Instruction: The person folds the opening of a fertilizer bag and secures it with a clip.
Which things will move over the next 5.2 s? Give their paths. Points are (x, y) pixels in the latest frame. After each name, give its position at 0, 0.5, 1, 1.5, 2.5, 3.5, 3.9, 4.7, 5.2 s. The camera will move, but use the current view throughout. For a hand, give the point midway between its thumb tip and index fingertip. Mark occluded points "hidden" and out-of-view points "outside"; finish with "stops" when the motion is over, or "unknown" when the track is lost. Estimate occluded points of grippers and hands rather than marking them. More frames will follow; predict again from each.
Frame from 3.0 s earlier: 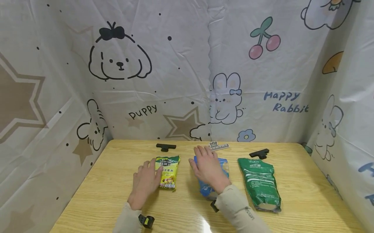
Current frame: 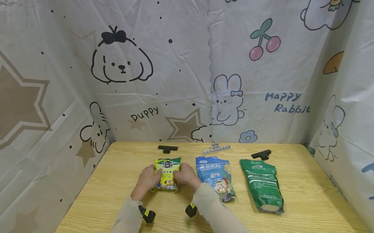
yellow fertilizer bag: (167, 175) (167, 175) (168, 174) (167, 171) (168, 167) (167, 167) stops
left hand: (156, 167) (155, 166) (156, 165) (156, 162) (157, 158) (154, 153) (154, 154) (159, 158) (160, 159)
right hand: (171, 170) (172, 169) (173, 168) (173, 165) (172, 159) (174, 154) (171, 155) (170, 158) (169, 158)

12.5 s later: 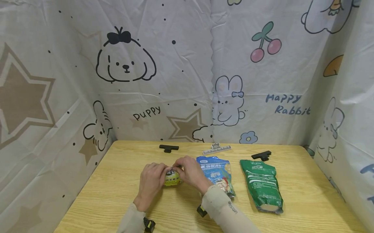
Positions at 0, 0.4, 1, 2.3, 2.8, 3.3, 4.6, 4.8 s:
left hand: (165, 167) (164, 168) (160, 167) (156, 169) (152, 170) (150, 172) (176, 166) (175, 167)
right hand: (169, 167) (170, 167) (170, 167) (173, 168) (176, 167) stops

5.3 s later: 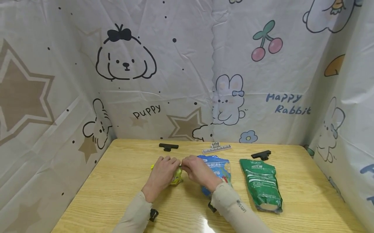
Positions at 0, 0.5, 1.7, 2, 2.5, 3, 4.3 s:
left hand: (174, 164) (172, 164) (157, 165) (154, 166) (155, 169) (150, 170) (157, 146)

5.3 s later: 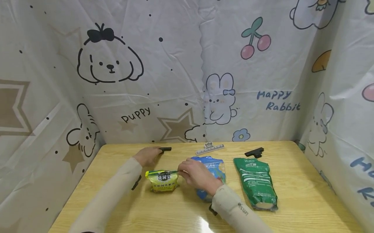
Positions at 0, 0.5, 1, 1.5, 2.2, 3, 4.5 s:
black plastic bag clip: (164, 150) (158, 152) (148, 151) (148, 154) (155, 163) (157, 168) (168, 172)
left hand: (155, 155) (152, 154) (144, 152) (144, 153) (149, 163) (152, 168) (164, 171)

